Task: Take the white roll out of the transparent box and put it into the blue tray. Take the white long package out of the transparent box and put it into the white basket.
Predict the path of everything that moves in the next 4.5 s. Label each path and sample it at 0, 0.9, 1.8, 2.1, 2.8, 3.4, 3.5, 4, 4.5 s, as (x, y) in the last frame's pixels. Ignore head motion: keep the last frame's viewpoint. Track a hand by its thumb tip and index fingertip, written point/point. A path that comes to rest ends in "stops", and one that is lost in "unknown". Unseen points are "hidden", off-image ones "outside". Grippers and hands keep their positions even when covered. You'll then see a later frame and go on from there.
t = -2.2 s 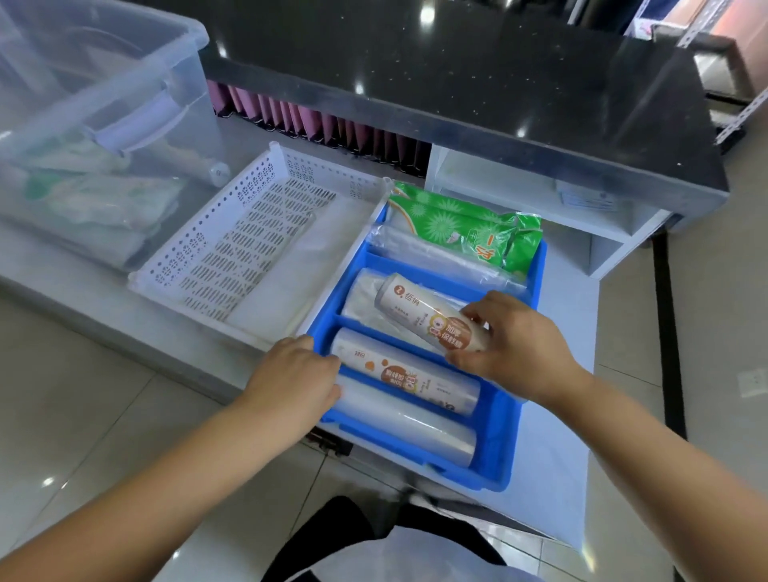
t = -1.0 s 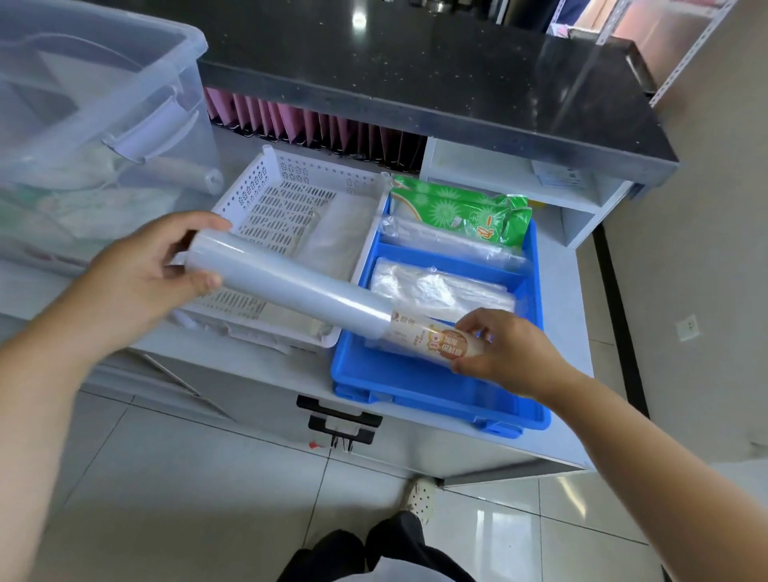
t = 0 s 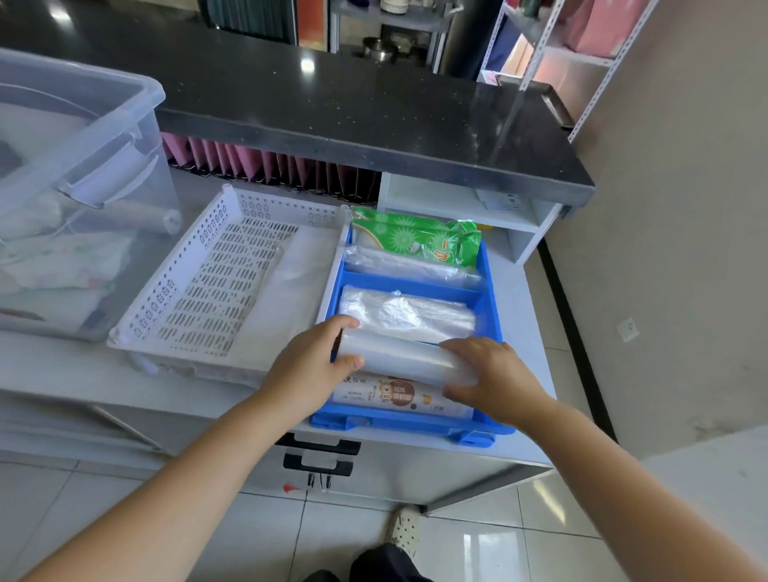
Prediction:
clear plastic film roll: (406, 359) (368, 367) stops
green and white glove packet: (54, 260) (54, 260) (54, 260) (54, 260) (54, 260) (8, 261) (3, 234) outside (8, 191)
left hand: (361, 356)/(358, 322) (56, 279)/(59, 256) outside outside outside outside outside outside outside
right hand: (443, 391)/(440, 343) (174, 257)/(165, 246) outside outside (26, 171)/(22, 155) outside outside outside outside

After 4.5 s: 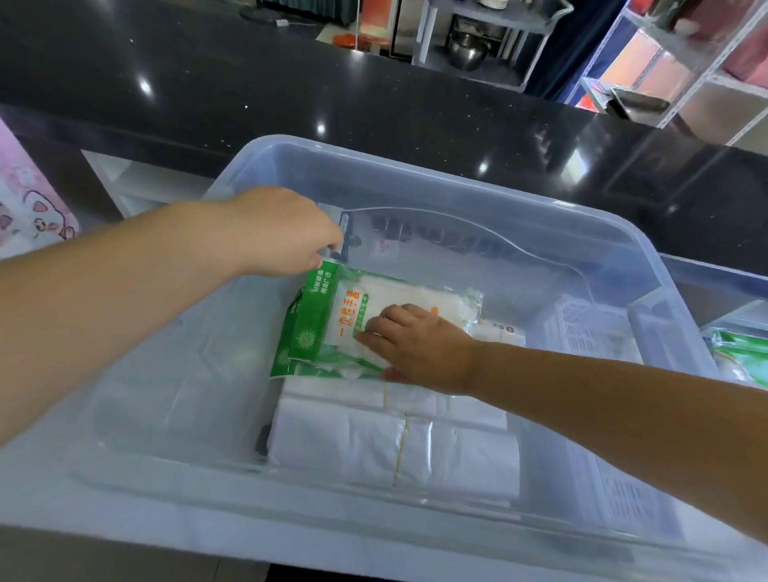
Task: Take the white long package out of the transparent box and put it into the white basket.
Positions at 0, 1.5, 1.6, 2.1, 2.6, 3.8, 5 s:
green and white glove packet: (384, 322) (386, 348) stops
long white bag bundle with rubber band: (396, 450) (421, 213) (422, 215) (428, 215) (432, 222) outside (555, 405)
long white bag bundle with rubber band: (390, 400) (387, 405) (387, 406) (378, 461) (409, 364) outside outside
left hand: (321, 249)/(332, 248) (360, 203)/(351, 195) (361, 206)/(342, 198) (366, 202)/(354, 198) (368, 206)/(357, 207) outside (684, 449)/(646, 431)
right hand: (382, 376)/(367, 331) (401, 391)/(384, 352) (398, 399)/(386, 358) (370, 472)/(374, 437) (426, 362)/(401, 334) outside outside

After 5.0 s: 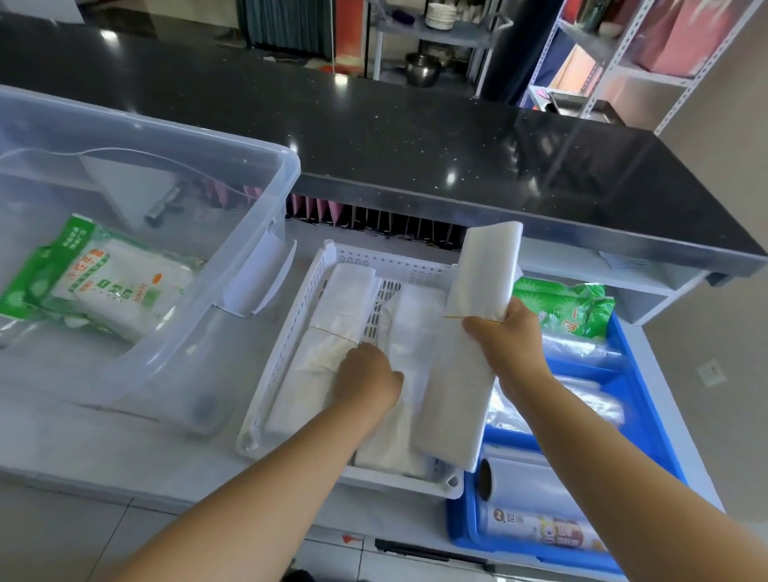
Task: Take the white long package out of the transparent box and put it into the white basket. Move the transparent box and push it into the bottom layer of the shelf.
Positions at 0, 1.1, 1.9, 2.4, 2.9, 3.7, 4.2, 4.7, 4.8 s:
green and white glove packet: (110, 278) (110, 278) (110, 278) (110, 278) (110, 278) (121, 283) (75, 310) outside outside
long white bag bundle with rubber band: (326, 348) (339, 330) (371, 366) (359, 367) stops
long white bag bundle with rubber band: (470, 342) (401, 376) (416, 390) (416, 390) (416, 390) hidden hidden hidden hidden
transparent storage box: (102, 258) (102, 258) (102, 258) (102, 258) (102, 258) (115, 268) (64, 302) outside outside
left hand: (393, 371)/(369, 358) (320, 322)/(320, 324) (381, 364)/(372, 319) (375, 360)/(386, 341) (117, 264)/(143, 266) outside outside outside outside
right hand: (468, 325)/(476, 306) (403, 348)/(426, 308) (419, 364)/(417, 357) (417, 356)/(407, 347) (276, 266)/(276, 264) (180, 263)/(184, 244) (29, 387)/(40, 368) unknown

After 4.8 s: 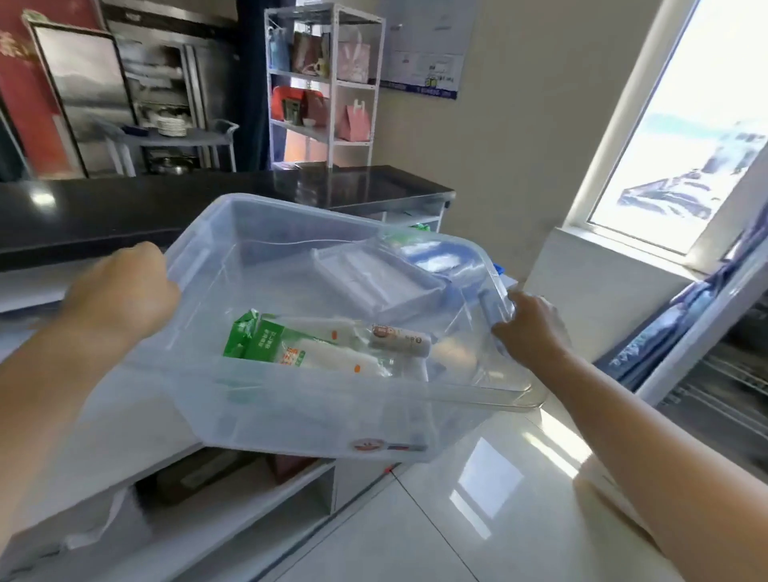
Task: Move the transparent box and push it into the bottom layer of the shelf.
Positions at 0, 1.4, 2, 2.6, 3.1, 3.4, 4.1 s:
green and white glove packet: (314, 366) (548, 268) (532, 236) (514, 260) (479, 269) (460, 259) (423, 241)
transparent storage box: (336, 330) (564, 254) (546, 221) (521, 253) (478, 262) (459, 251) (419, 236)
left hand: (153, 282)/(148, 284) (511, 196)/(509, 196) (502, 172)/(499, 174) (489, 214)/(491, 213) (456, 226)/(455, 228) (439, 220)/(438, 223) (407, 208)/(406, 210)
right hand: (501, 326)/(501, 314) (695, 245)/(697, 239) (634, 209)/(635, 209) (588, 232)/(586, 232) (532, 233)/(532, 234) (506, 221)/(506, 222) (452, 201)/(453, 202)

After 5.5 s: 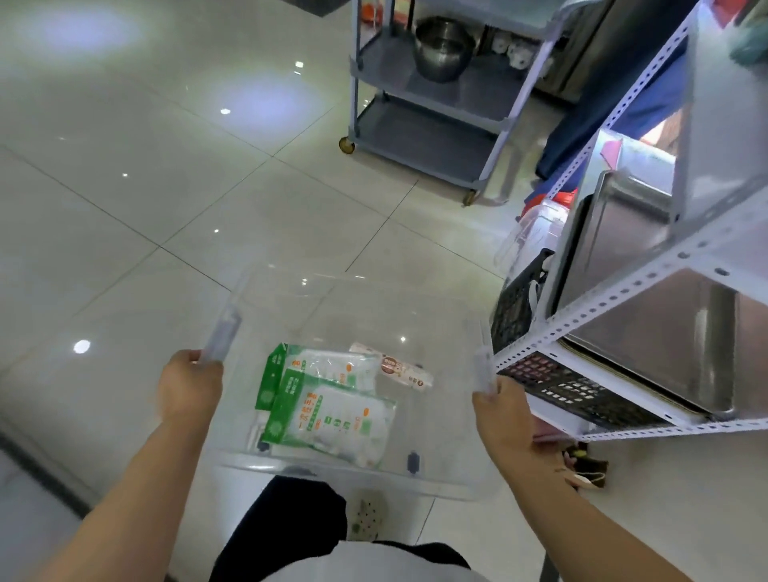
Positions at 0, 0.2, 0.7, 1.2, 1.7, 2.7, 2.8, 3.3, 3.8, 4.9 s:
green and white glove packet: (330, 420) (321, 329) (341, 176) (412, 117) (447, 86) (509, 161) (511, 163) (514, 161) (520, 167) (545, 177)
transparent storage box: (354, 384) (340, 300) (359, 160) (428, 109) (463, 83) (509, 158) (513, 160) (526, 161) (530, 167) (548, 173)
left hand: (208, 365)/(200, 361) (217, 292)/(211, 291) (272, 155)/(272, 158) (356, 94)/(353, 96) (406, 68)/(405, 70) (462, 152)/(458, 153) (466, 153)/(461, 154) (478, 155)/(474, 156) (482, 162)/(483, 164) (526, 160)/(525, 159)
right hand: (481, 394)/(486, 395) (458, 322)/(463, 324) (455, 213)/(458, 204) (496, 165)/(498, 166) (513, 134)/(514, 134) (550, 188)/(571, 183) (552, 190)/(575, 185) (509, 178)/(526, 176) (465, 170)/(479, 169) (532, 195)/(536, 208)

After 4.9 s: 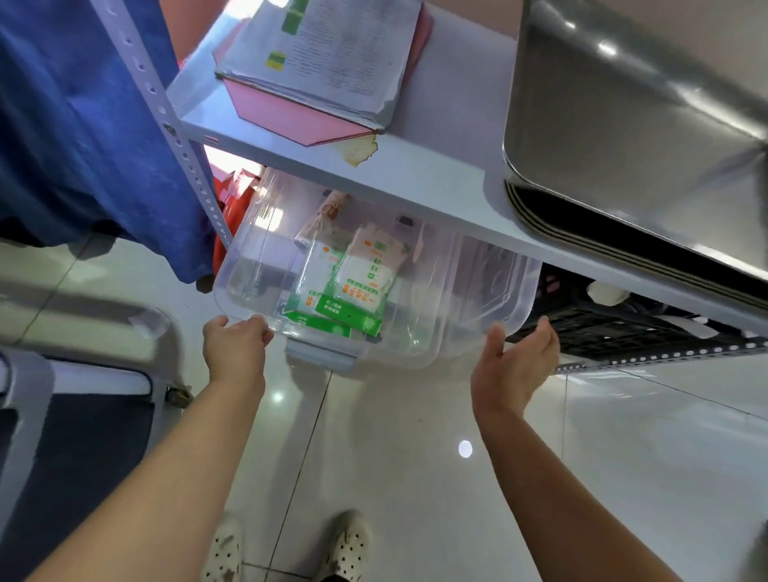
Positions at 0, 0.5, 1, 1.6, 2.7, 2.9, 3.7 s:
green and white glove packet: (362, 278) (348, 275) (340, 274) (310, 280) (336, 271) (342, 265) (369, 227)
transparent storage box: (346, 270) (330, 266) (323, 271) (318, 272) (326, 272) (335, 266) (356, 233)
transparent box lid: (486, 294) (484, 292) (443, 309) (367, 281) (343, 269) (351, 265) (362, 227)
left hand: (258, 321)/(225, 315) (258, 325)/(249, 322) (255, 328)/(242, 322) (192, 295)/(214, 272) (221, 291)/(211, 298) (228, 282)/(226, 288) (271, 216)/(266, 205)
right hand: (496, 327)/(538, 320) (489, 317)/(489, 330) (368, 329)/(397, 313) (231, 326)/(260, 297) (410, 345)/(417, 341) (416, 347)/(415, 344) (425, 269)/(439, 272)

